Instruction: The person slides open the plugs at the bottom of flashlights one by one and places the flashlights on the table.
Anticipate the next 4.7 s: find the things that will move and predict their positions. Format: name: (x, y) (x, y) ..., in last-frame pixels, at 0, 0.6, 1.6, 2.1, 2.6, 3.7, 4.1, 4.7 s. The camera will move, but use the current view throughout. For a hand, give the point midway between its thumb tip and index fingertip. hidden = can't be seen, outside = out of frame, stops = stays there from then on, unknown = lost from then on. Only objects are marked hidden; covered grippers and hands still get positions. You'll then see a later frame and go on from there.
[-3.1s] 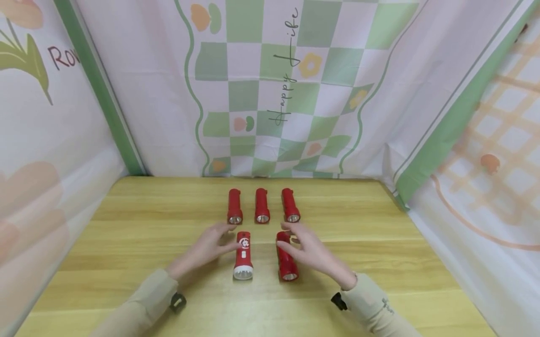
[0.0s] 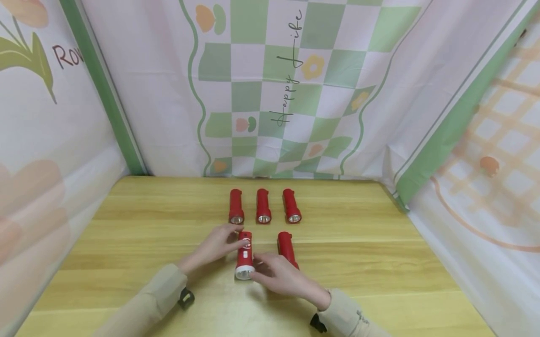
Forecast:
right hand: (259, 268) (258, 266) (262, 269) (264, 266) (262, 265) (265, 260) stops

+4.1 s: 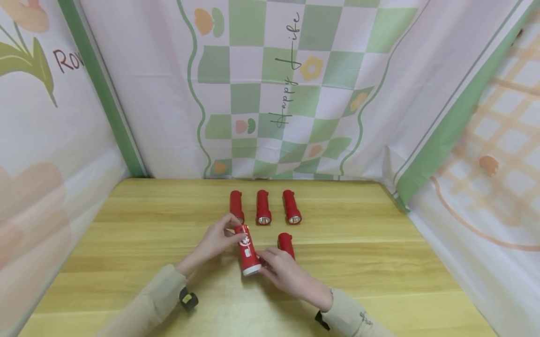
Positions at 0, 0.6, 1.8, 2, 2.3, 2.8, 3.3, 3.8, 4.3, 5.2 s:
red flashlight with white rim and logo: (247, 250) (248, 250) (257, 243) (260, 242) (263, 243) (263, 241) (265, 240) (266, 240) stops
left hand: (255, 231) (254, 231) (259, 224) (260, 225) (263, 225) stops
right hand: (267, 262) (267, 262) (272, 246) (273, 244) (274, 242) (274, 242) (276, 241) stops

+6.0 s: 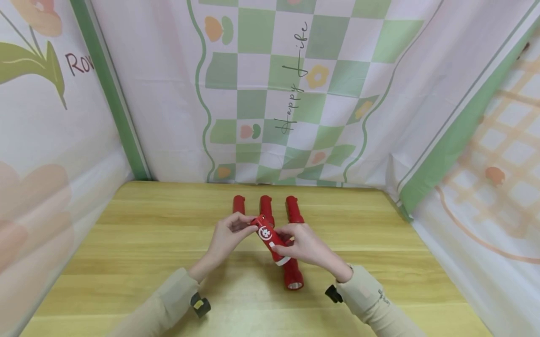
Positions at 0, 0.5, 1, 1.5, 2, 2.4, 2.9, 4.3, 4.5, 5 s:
red flashlight with white rim and logo: (271, 241) (269, 241) (270, 241) (269, 240) (269, 240) (267, 242) (266, 242) (260, 242) (259, 242) (256, 243)
right hand: (283, 243) (282, 243) (283, 242) (281, 241) (280, 241) (280, 242) (278, 243) (274, 241) (274, 245) (273, 249)

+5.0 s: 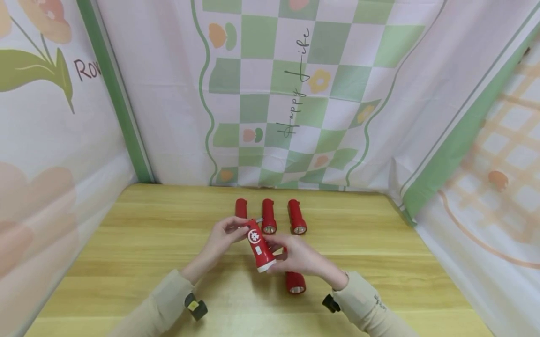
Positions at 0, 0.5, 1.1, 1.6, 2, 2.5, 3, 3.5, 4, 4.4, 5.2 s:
red flashlight with white rim and logo: (258, 246) (258, 249) (255, 253) (253, 256) (251, 261) (249, 265) (249, 268) stops
left hand: (260, 226) (261, 228) (260, 231) (259, 234) (258, 238) (257, 243) (258, 246) stops
right hand: (275, 252) (273, 256) (269, 262) (266, 267) (262, 273) (260, 278) (261, 281) (260, 281) (259, 282) (262, 282) (264, 283)

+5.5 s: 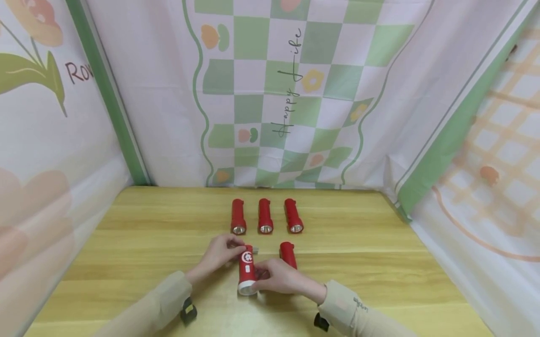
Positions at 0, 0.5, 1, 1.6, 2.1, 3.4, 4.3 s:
left hand: (257, 247) (255, 247) (255, 247) (251, 238) (260, 232) (287, 235) (295, 241)
right hand: (261, 282) (259, 281) (260, 280) (267, 273) (277, 266) (299, 259) (309, 262)

